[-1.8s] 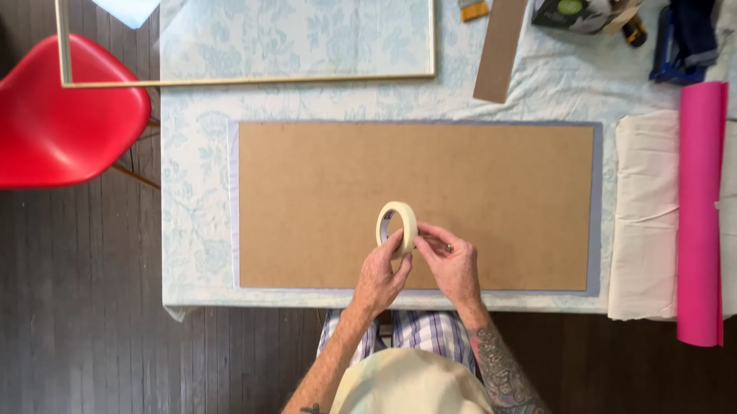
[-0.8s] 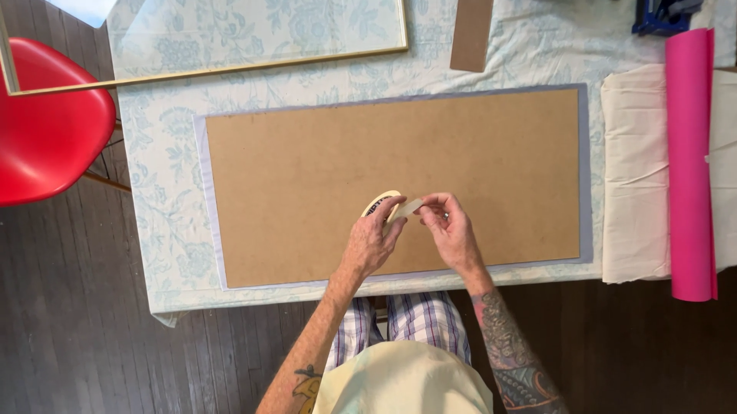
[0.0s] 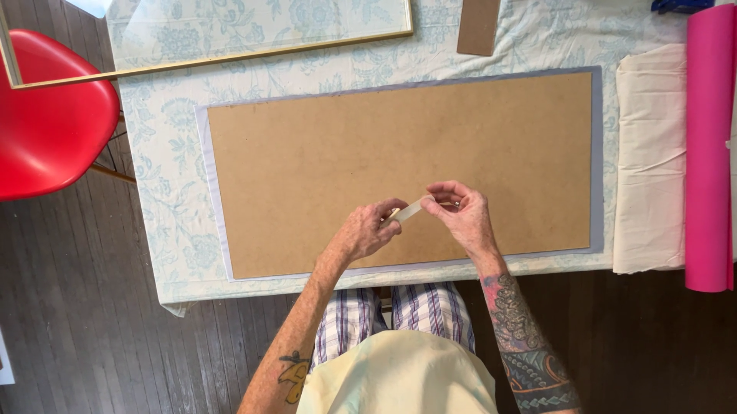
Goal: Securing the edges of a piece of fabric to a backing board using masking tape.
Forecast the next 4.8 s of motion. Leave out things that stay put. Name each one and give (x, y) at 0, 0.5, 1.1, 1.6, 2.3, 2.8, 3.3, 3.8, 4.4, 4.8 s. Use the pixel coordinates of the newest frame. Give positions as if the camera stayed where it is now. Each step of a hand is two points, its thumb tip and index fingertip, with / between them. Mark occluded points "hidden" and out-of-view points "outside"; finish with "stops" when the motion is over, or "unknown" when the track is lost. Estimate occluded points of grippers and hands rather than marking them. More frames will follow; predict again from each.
roll of masking tape: (381, 220) (386, 217) (387, 216) (383, 210) (353, 184) (359, 189) stops
short strip of masking tape: (410, 210) (424, 207) (425, 208) (411, 200) (412, 147) (409, 120) (410, 103) (406, 72) stops
left hand: (396, 226)/(406, 210) (407, 215)/(411, 212) (407, 211)/(405, 212) (400, 197)/(402, 200) (375, 195)/(377, 165) (394, 127)/(401, 112) (399, 100)/(399, 102) (398, 73)/(398, 77) (383, 76)/(383, 85) (387, 88)/(390, 88)
right hand: (420, 205)/(428, 188) (420, 212)/(427, 182) (411, 213)/(411, 201) (404, 198)/(405, 197) (414, 151)/(425, 129) (411, 127)/(412, 103) (416, 101)/(416, 88) (410, 70)/(411, 68) stops

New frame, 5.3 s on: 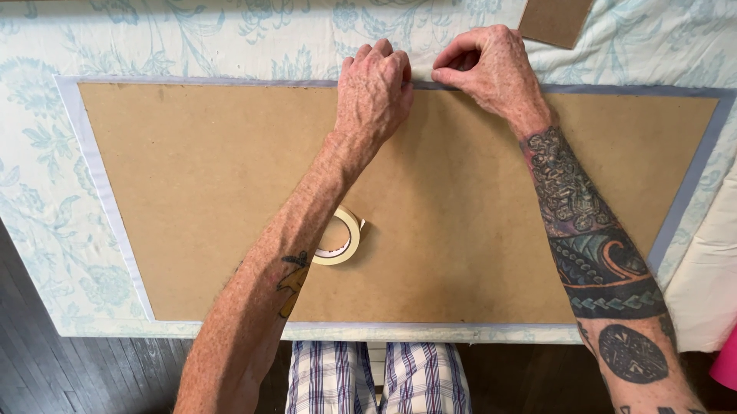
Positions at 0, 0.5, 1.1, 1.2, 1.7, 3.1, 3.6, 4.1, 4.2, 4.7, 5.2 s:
short strip of masking tape: (421, 75) (422, 76) (422, 78) (422, 77) (424, 78) (428, 75) (429, 77) (431, 80) (430, 81) (429, 96) (430, 98)
left hand: (404, 82)/(400, 79) (404, 78)/(400, 80) (407, 71)/(396, 77) (408, 74)/(397, 76) (411, 77)/(398, 72) (411, 80)/(410, 76) (417, 67)/(411, 75) (420, 74)/(412, 78) (420, 74)/(412, 80) (407, 84)/(415, 92) (406, 86)/(412, 95)
right hand: (436, 74)/(435, 72) (436, 75)/(437, 73) (437, 76)/(437, 74) (436, 77)/(437, 75) (435, 78)/(437, 73) (445, 80)/(437, 67) (442, 83)/(441, 79) (443, 83)/(447, 80) (444, 83)/(446, 81) (440, 91)/(443, 92) (438, 93)/(443, 94)

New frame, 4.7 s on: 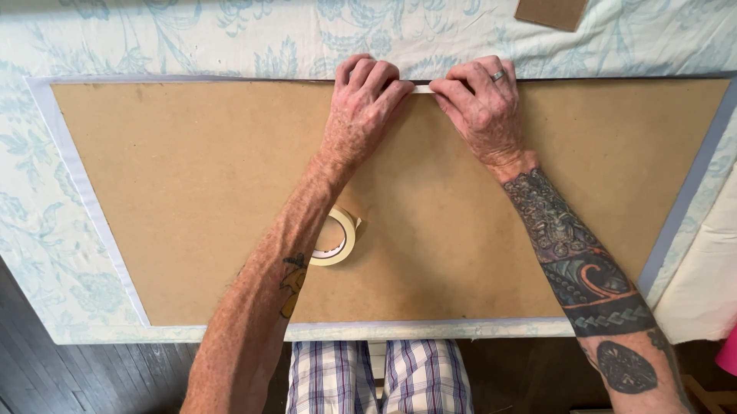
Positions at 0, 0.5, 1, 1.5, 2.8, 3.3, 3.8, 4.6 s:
short strip of masking tape: (421, 89) (423, 91) (424, 89) (427, 73) (423, 79) (422, 77) (425, 88) (425, 92)
left hand: (397, 76)/(406, 85) (397, 79)/(403, 89) (407, 81)/(404, 91) (403, 62)/(406, 72) (408, 83)/(408, 78) (419, 76)/(411, 71) (412, 86)/(410, 91) (406, 89)/(412, 93)

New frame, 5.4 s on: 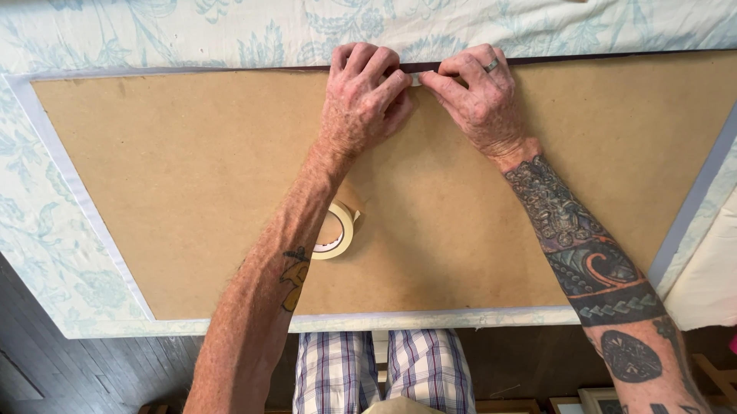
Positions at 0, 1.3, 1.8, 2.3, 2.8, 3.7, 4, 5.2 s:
roll of masking tape: (325, 230) (325, 230) (325, 230) (325, 230) (325, 226) (308, 241) (311, 244) (295, 226)
short strip of masking tape: hidden hidden hidden hidden hidden hidden (351, 268) (435, 384)
left hand: (399, 79)/(400, 81) (396, 105)/(401, 84) (392, 113)/(400, 81) (396, 112)/(398, 77) (355, 258)/(345, 233) (353, 259)/(345, 259) (341, 250)/(343, 254) (390, 342)/(394, 336)
right hand: (432, 70)/(424, 74) (446, 96)/(427, 83) (450, 103)/(422, 83) (450, 103)/(427, 79) (364, 230)/(356, 209) (356, 258)/(356, 253) (361, 271)/(361, 269) (439, 384)/(439, 389)

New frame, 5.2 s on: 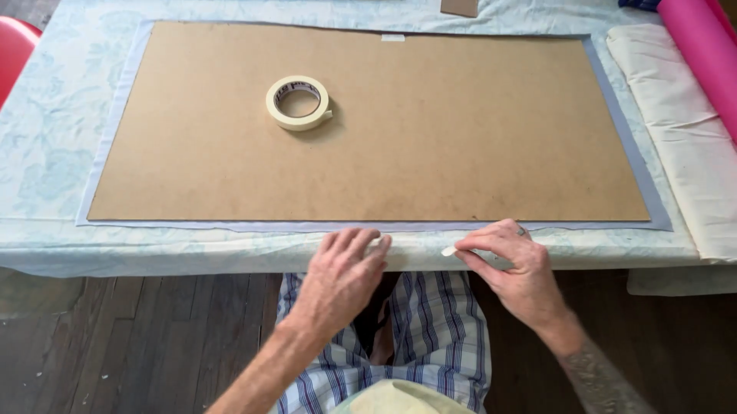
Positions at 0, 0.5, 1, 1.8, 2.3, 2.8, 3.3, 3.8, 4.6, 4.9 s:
short strip of masking tape: (450, 250) (408, 238) (401, 237) (403, 233) (400, 230) (398, 230) (399, 228) (403, 227) (404, 230) (401, 224)
left hand: (383, 267)/(388, 235) (397, 248)/(387, 244) (383, 234)/(378, 231) (372, 220)/(377, 224) (378, 218)/(376, 227) (374, 222)/(375, 229) (396, 245)/(387, 221) (400, 248)/(386, 226) (394, 236)/(385, 230) (394, 235)/(384, 231)
right hand: (456, 256)/(456, 245) (413, 250)/(412, 235) (417, 249)/(406, 235) (411, 248)/(402, 232) (411, 240)/(400, 227) (413, 241)/(402, 226) (413, 243)/(402, 226) (416, 241)/(412, 224) (411, 239)/(410, 222) (409, 228)/(408, 221)

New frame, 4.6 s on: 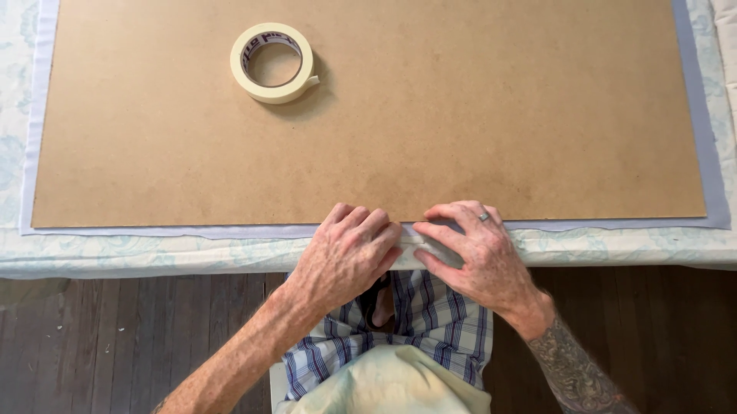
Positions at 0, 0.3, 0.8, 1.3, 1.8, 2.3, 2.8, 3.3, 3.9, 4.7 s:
short strip of masking tape: (410, 239) (406, 231) (411, 223) (409, 222) (410, 224) (407, 223) (406, 218) (405, 210) (405, 207) (407, 200)
left hand: (398, 246)/(387, 238) (398, 244)/(387, 239) (391, 227)/(387, 231) (388, 229)/(389, 231) (389, 230)/(389, 228) (384, 225)/(384, 229) (385, 218)/(382, 221) (388, 206)/(387, 205) (390, 197)/(385, 202) (388, 188)/(388, 188)
right hand: (418, 251)/(417, 230) (416, 238)/(415, 230) (415, 234)/(413, 217) (418, 226)/(415, 220) (418, 225)/(416, 224) (419, 227)/(419, 227) (416, 223)/(426, 224) (413, 217)/(422, 212) (414, 211)/(419, 206) (419, 205)/(428, 202)

